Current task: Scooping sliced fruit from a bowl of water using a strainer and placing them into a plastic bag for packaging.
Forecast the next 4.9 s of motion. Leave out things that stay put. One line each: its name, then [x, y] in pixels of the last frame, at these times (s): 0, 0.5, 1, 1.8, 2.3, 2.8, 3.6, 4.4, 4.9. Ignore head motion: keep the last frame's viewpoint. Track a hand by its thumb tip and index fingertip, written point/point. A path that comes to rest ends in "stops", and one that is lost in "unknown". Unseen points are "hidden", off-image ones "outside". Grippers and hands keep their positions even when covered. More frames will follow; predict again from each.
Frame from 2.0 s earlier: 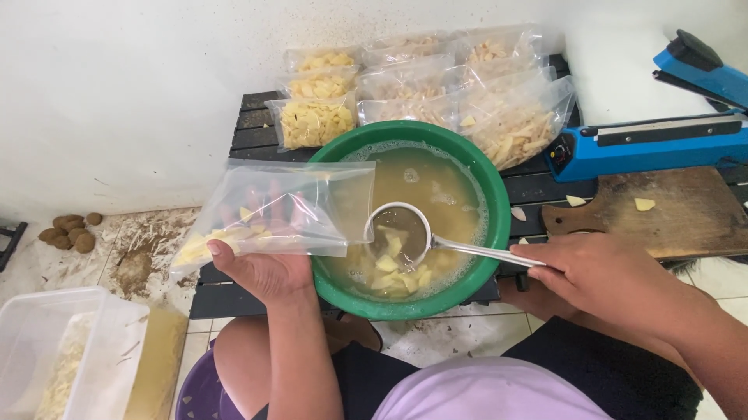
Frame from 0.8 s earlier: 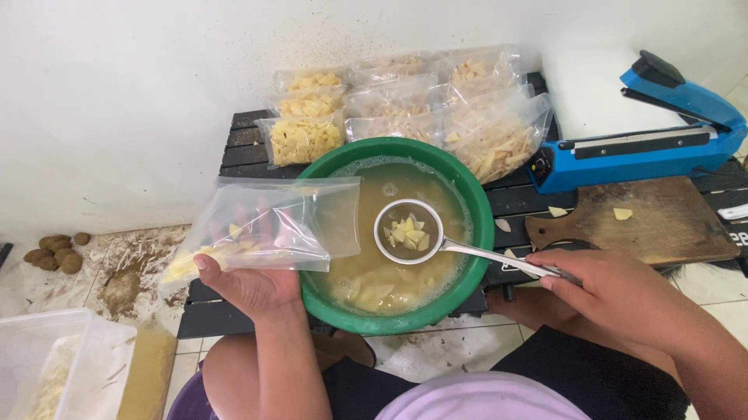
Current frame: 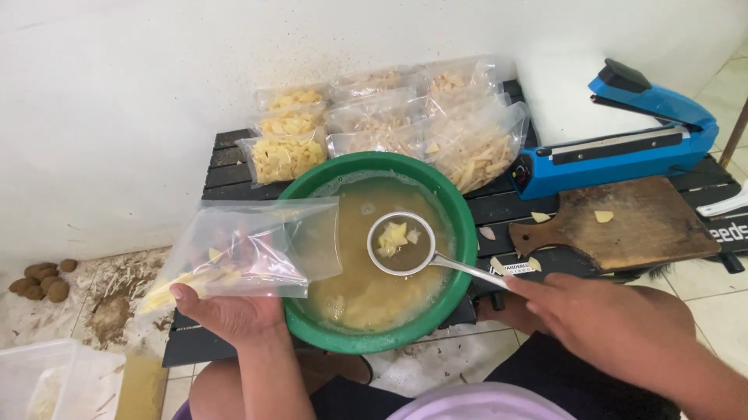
metal mesh strainer with long handle: [430, 255] [418, 247] [426, 259] [421, 256] [428, 252] [424, 237] [395, 267] [407, 257] [423, 251]
right hand: [533, 311]/[509, 280] [516, 310]/[497, 276] [533, 309]/[507, 278] [524, 309]/[500, 278] [535, 302]/[511, 275] [542, 276]/[516, 252] [502, 316]/[477, 285] [509, 301]/[489, 276] [529, 298]/[510, 272]

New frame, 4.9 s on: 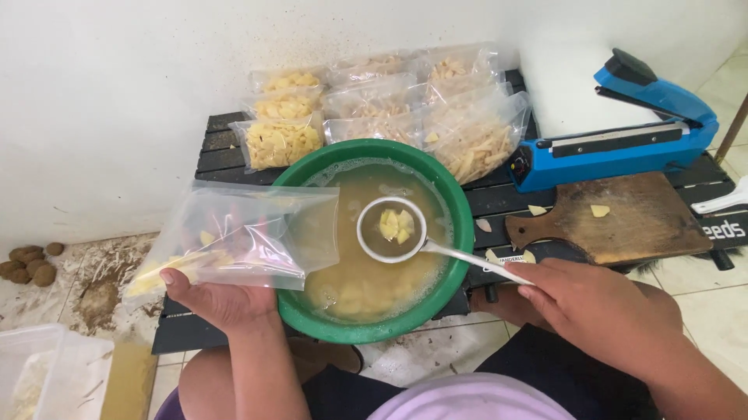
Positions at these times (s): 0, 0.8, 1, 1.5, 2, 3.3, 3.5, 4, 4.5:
left hand: [168, 272]/[194, 237] [170, 275]/[186, 243] [164, 278]/[182, 236] [168, 275]/[191, 227] [168, 272]/[193, 232] [172, 271]/[199, 227] [171, 272]/[200, 222] [170, 273]/[202, 238] [169, 274]/[198, 221]
right hand: [526, 292]/[508, 267] [516, 290]/[503, 268] [514, 292]/[502, 267] [522, 290]/[511, 270] [526, 280]/[514, 263] [513, 280]/[501, 259] [515, 281]/[502, 259] [519, 279]/[510, 259] [525, 286]/[509, 261]

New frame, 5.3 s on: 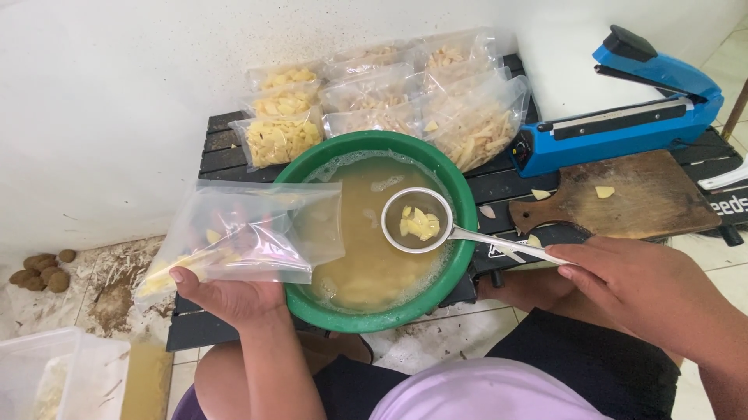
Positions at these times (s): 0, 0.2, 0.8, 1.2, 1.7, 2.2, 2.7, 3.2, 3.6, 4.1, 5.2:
metal mesh strainer with long handle: [449, 231] [451, 231] [447, 232] [426, 227] [430, 235] [426, 230] [425, 217] [419, 228] [437, 240] [419, 235] [408, 239]
right hand: [568, 274]/[551, 253] [573, 275]/[556, 254] [563, 283]/[541, 256] [535, 290]/[512, 257] [547, 293]/[526, 262] [542, 307]/[517, 262] [514, 305]/[501, 264] [529, 301]/[507, 260] [559, 302]/[531, 264] [529, 307]/[506, 265] [520, 311]/[496, 268]

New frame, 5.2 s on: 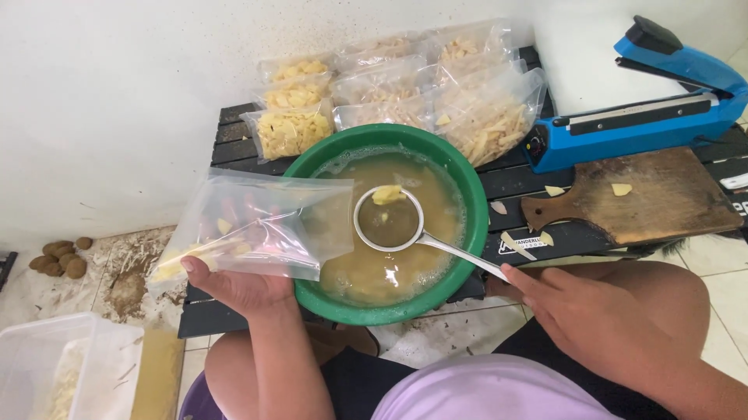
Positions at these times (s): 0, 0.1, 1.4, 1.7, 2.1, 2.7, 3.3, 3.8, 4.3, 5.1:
metal mesh strainer with long handle: [418, 234] [416, 226] [418, 235] [417, 224] [413, 223] [418, 239] [417, 236] [449, 253] [420, 223] [441, 248]
right hand: [531, 310]/[507, 265] [521, 314]/[501, 268] [536, 319]/[505, 272] [531, 322]/[498, 277] [523, 319]/[496, 274] [539, 324]/[504, 275] [536, 325]/[503, 273] [590, 324]/[553, 281] [526, 314]/[505, 272] [567, 306]/[539, 268]

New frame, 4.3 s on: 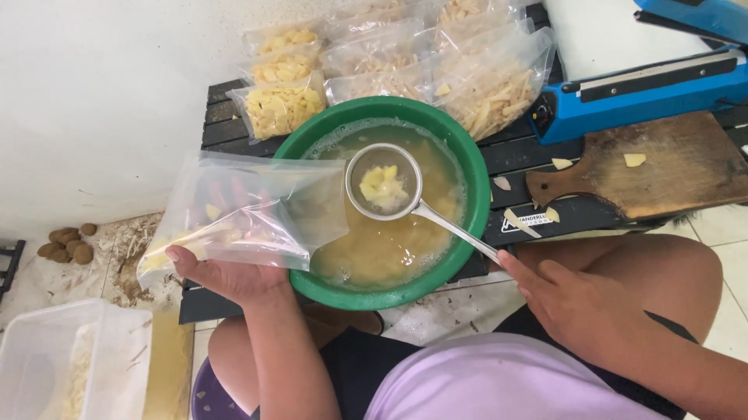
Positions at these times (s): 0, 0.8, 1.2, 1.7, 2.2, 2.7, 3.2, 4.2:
metal mesh strainer with long handle: [415, 205] [437, 231] [442, 231] [418, 222] [405, 208] [403, 205] [408, 216] [410, 209]
right hand: [526, 296]/[505, 254] [569, 289]/[541, 250] [580, 294]/[547, 251] [539, 284]/[514, 245] [521, 290]/[495, 250] [521, 290]/[491, 251] [525, 290]/[500, 246] [532, 304]/[500, 256]

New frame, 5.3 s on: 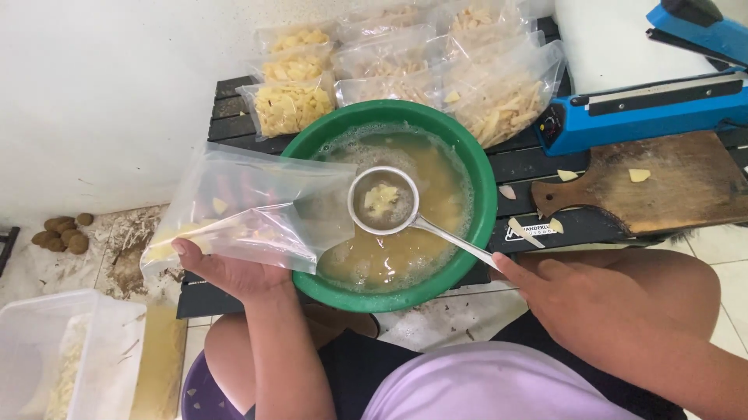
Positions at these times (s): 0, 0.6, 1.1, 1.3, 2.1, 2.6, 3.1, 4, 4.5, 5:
metal mesh strainer with long handle: [413, 218] [441, 186] [428, 205] [429, 208] [436, 228] [452, 201] [444, 209] [453, 210] [450, 215] [455, 208]
right hand: [536, 300]/[500, 257] [541, 250]/[531, 216] [519, 280]/[514, 227] [499, 279]/[525, 235] [553, 259]/[536, 244] [569, 247]/[551, 222] [559, 254]/[545, 224] [571, 252]/[552, 229] [569, 251]/[553, 226] [575, 247]/[556, 218]

